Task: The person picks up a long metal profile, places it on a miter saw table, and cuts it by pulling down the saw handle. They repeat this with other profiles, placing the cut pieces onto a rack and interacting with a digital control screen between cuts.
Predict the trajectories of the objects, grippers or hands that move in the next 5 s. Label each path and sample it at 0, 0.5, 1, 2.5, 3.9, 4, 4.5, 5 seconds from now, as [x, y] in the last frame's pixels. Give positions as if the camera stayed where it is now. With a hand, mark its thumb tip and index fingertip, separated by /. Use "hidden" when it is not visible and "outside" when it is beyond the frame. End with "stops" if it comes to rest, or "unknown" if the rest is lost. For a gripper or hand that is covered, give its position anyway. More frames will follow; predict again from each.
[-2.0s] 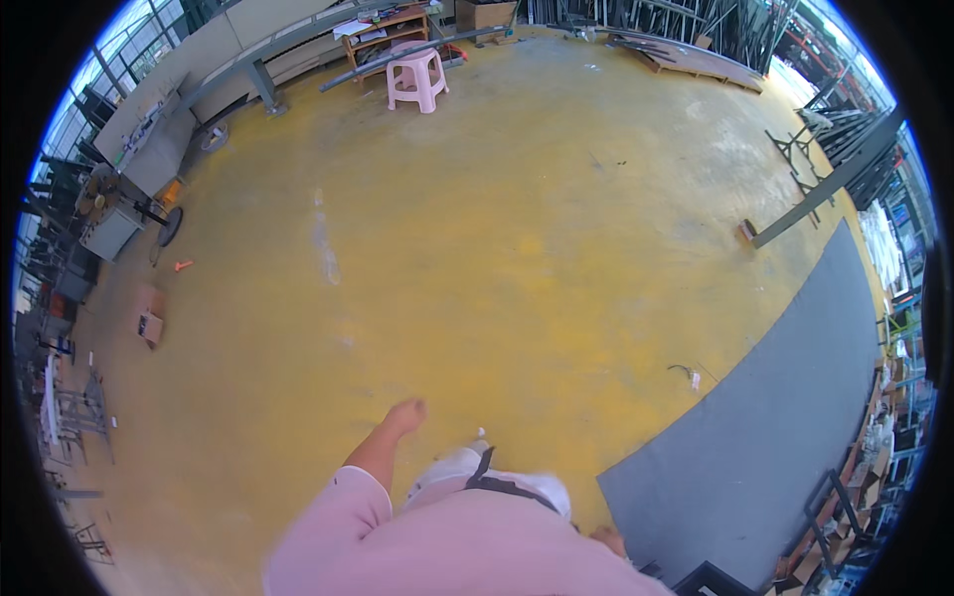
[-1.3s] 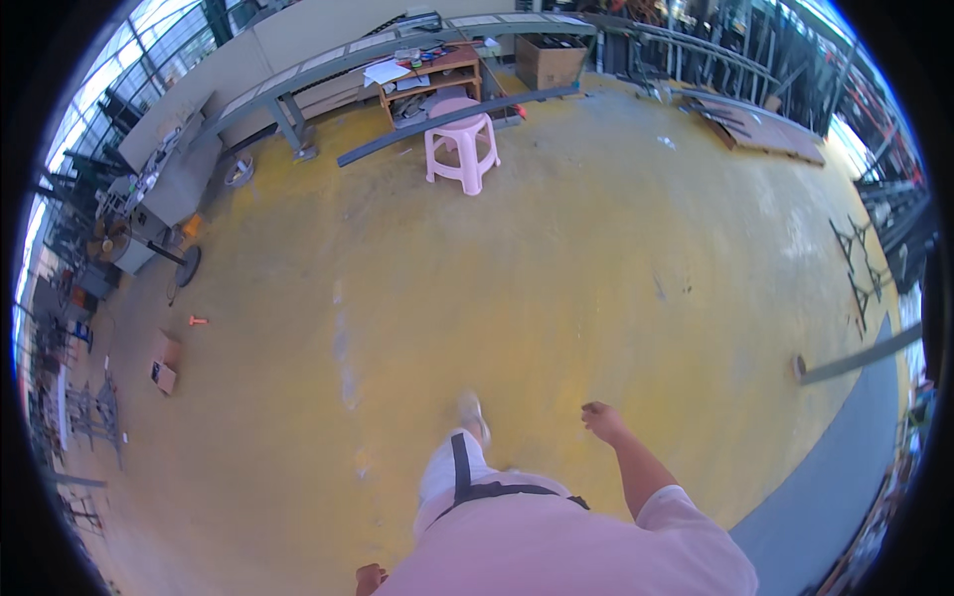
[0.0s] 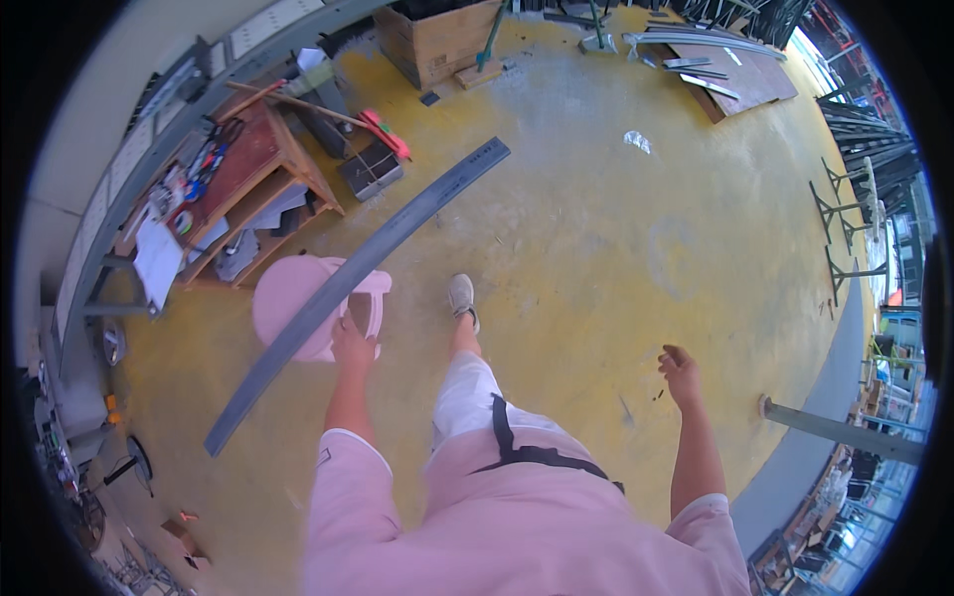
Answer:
long dark grey metal profile: [346, 277] [415, 276] [498, 120] outside outside outside outside outside
left hand: [371, 339]/[346, 311] [391, 285]/[380, 265] [495, 117]/[487, 104] outside outside outside outside outside
right hand: [665, 360]/[662, 350] [616, 244]/[618, 229] [631, 53]/[631, 61] outside outside outside outside outside

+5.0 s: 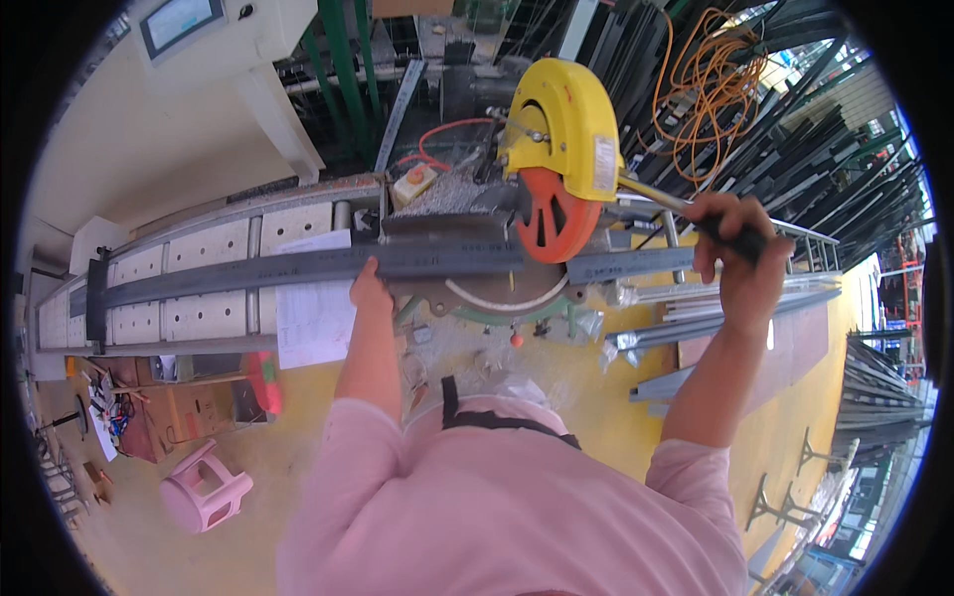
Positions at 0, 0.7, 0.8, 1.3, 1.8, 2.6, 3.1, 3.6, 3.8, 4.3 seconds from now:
long dark grey metal profile: [306, 267] [282, 328] [273, 343] outside outside outside outside outside outside outside
yellow miter saw head with handle: [563, 137] [585, 161] [585, 161] hidden hidden hidden hidden hidden hidden hidden
left hand: [371, 260]/[372, 265] [428, 357]/[415, 348] [436, 369]/[417, 358] outside outside outside outside outside outside outside
right hand: [794, 240]/[724, 234] [555, 383]/[537, 336] [557, 385]/[541, 341] [459, 487]/[424, 472] [347, 544]/[332, 546] outside outside outside outside outside

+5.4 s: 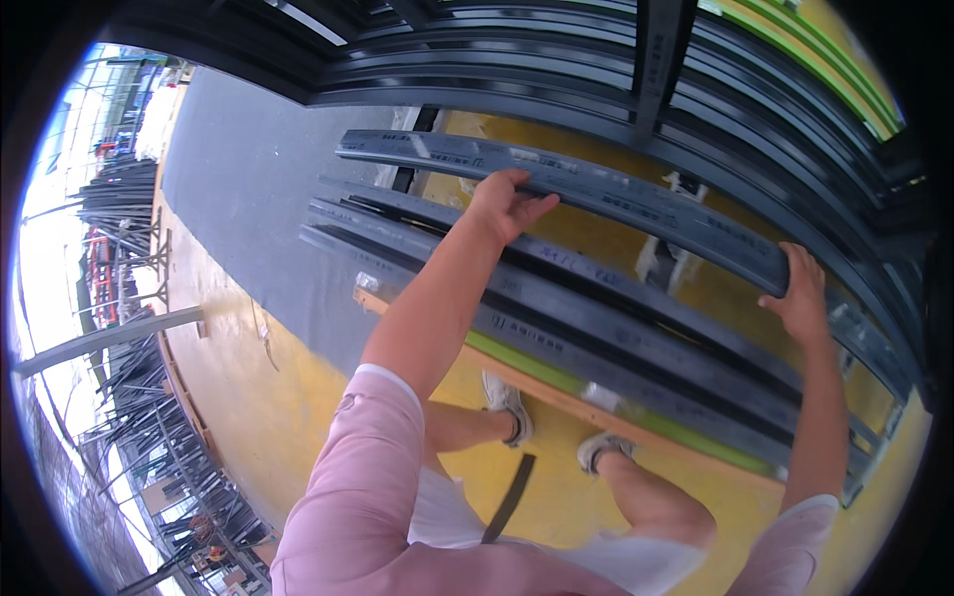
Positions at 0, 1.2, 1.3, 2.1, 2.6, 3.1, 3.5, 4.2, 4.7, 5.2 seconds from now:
long dark grey metal profile: [634, 201] [605, 166] [598, 158] [530, 182] stops
dark grey metal profile with blue handwriting: [611, 280] [608, 268] [613, 266] [606, 203] [626, 198] [682, 188] [603, 184] [600, 176] [605, 166] [596, 166]
left hand: [524, 173]/[531, 180] [589, 278]/[585, 251] [590, 274]/[590, 247] [618, 217]/[623, 178] [695, 328]/[721, 280] [446, 203]/[449, 170] [505, 208]/[510, 189] [507, 206]/[516, 184] [500, 191]/[513, 167] [502, 181]/[527, 147]
right hand: [772, 304]/[787, 247] [803, 321]/[825, 273] [812, 322]/[835, 276] unknown

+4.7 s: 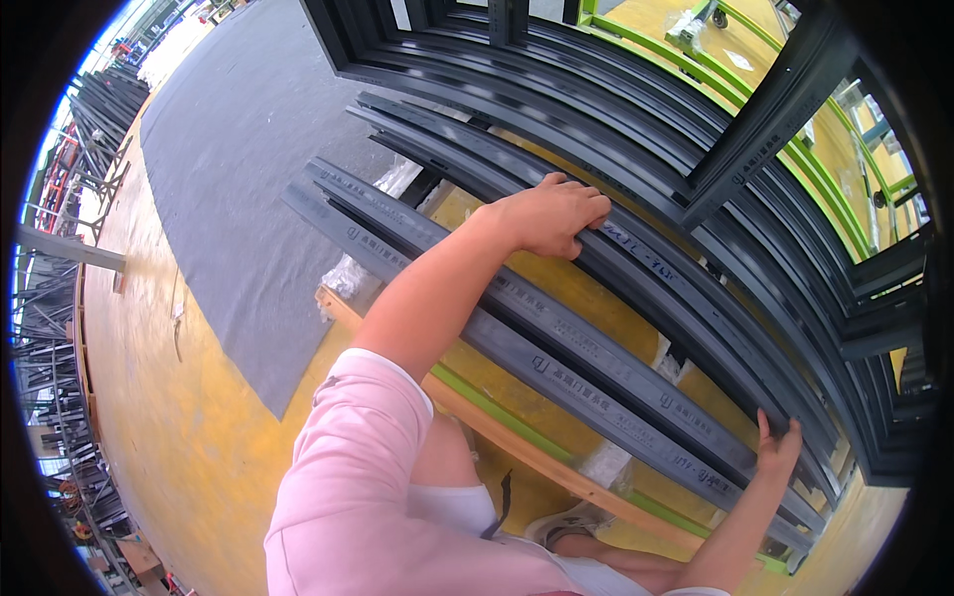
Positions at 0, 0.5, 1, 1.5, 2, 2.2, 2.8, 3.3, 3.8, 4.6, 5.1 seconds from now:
long dark grey metal profile: [656, 235] [656, 235] [656, 235] [656, 235] [656, 235] [656, 235] [656, 235] [767, 321] [792, 345] hidden hidden
dark grey metal profile with blue handwriting: [641, 256] [634, 253] [627, 253] [675, 305] [673, 307] [650, 308] [688, 325] [644, 306] [682, 312] [635, 274] [635, 274]
long dark grey metal profile: [549, 372] [549, 372] [549, 372] [549, 372] [549, 372] [549, 372] [549, 372] [549, 372] [549, 372] [543, 399] [545, 391]
left hand: [571, 244]/[592, 226] [571, 235]/[609, 213] [570, 237]/[607, 214] [553, 220]/[586, 190] [548, 231]/[532, 183] [544, 230]/[528, 183] [534, 229]/[518, 180] [545, 229]/[530, 180] [504, 383]/[526, 322] [503, 397]/[521, 394] [508, 395]/[537, 397]
right hand: [795, 416]/[787, 406] [786, 417]/[775, 413] [787, 424]/[780, 426] [730, 373]/[759, 366] [713, 365]/[740, 353] [745, 401]/[772, 371] [777, 416]/[791, 401] [736, 328]/[745, 308] [771, 384]/[797, 365] [724, 513]/[765, 491] [713, 512]/[751, 489]

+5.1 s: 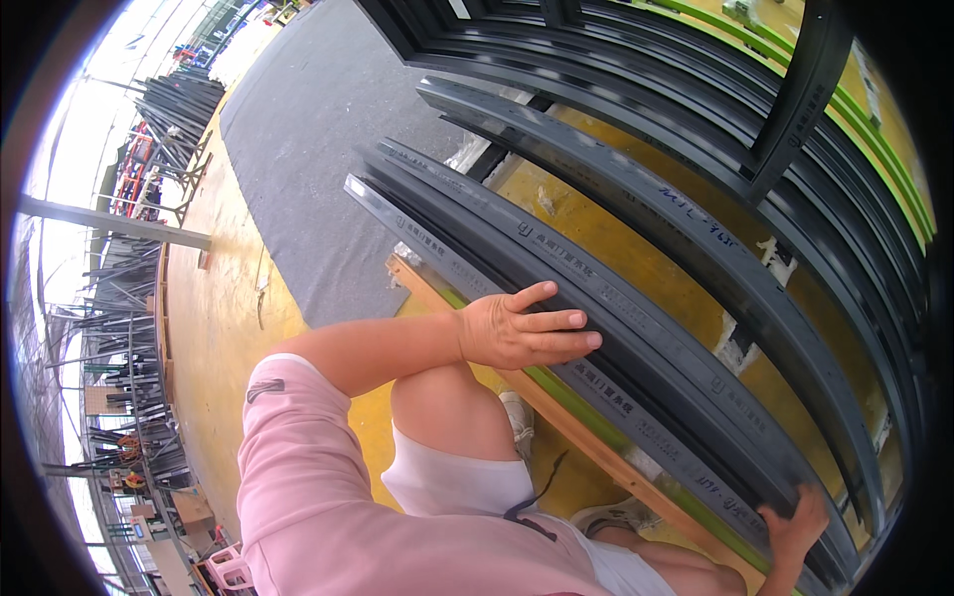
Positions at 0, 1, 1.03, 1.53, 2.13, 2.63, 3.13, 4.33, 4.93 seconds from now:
dark grey metal profile with blue handwriting: [686, 216] [686, 216] [686, 216] [686, 216] [686, 216] [686, 216] [686, 216] [674, 272] [658, 280]
long dark grey metal profile: [604, 355] [606, 357] [606, 359] [595, 353] [661, 425] [724, 472] [725, 464] [614, 342] [614, 342]
left hand: [557, 345]/[584, 347] [559, 363]/[603, 308] [558, 364]/[602, 308] [537, 347]/[566, 285] [504, 327]/[525, 261] [510, 321]/[526, 254] [516, 323]/[534, 258] [594, 351]/[633, 281] [604, 307]/[627, 276]
right hand: [761, 509]/[805, 488] [739, 528]/[792, 486] [739, 529]/[791, 486] [742, 527]/[790, 486] [758, 533]/[802, 493] [811, 570]/[823, 554] [817, 574]/[828, 555] [752, 341]/[762, 355] [765, 385]/[783, 385]

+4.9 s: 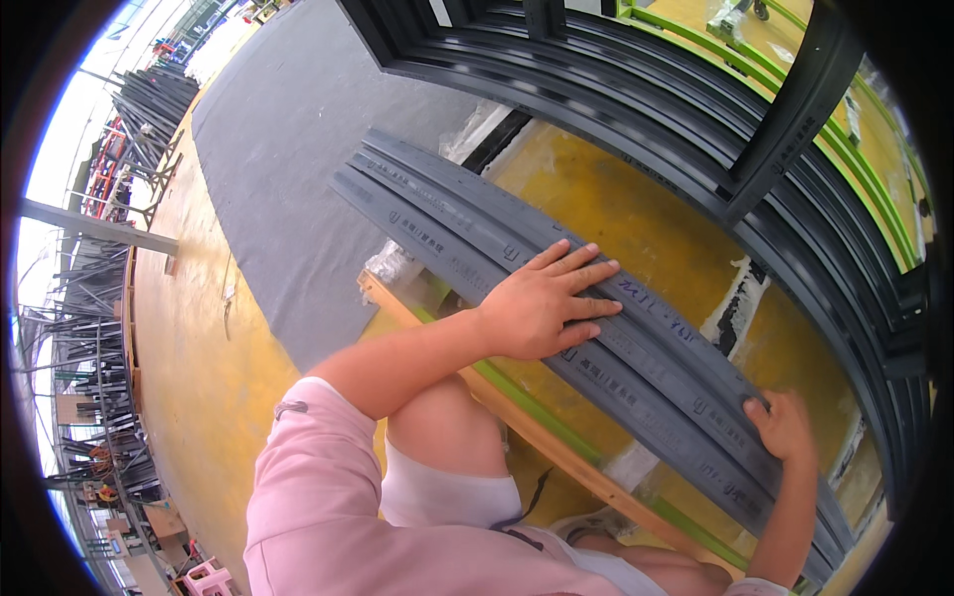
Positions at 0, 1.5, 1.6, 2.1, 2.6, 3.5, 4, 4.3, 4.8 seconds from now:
dark grey metal profile with blue handwriting: [641, 302] [606, 354] [610, 366] [672, 349] stops
long dark grey metal profile: [611, 331] [581, 383] [583, 392] [652, 376] stops
long dark grey metal profile: [589, 368] [561, 419] [564, 425] [637, 401] stops
left hand: [593, 337]/[617, 305] [578, 319]/[600, 274] [575, 320]/[597, 277] [606, 369]/[612, 337] [249, 474]/[257, 460] [220, 507]/[226, 488] outside outside outside/[331, 591]
right hand: [747, 409]/[764, 407] [731, 458]/[763, 412] [730, 458]/[760, 414] [704, 467]/[721, 440] outside outside outside outside outside

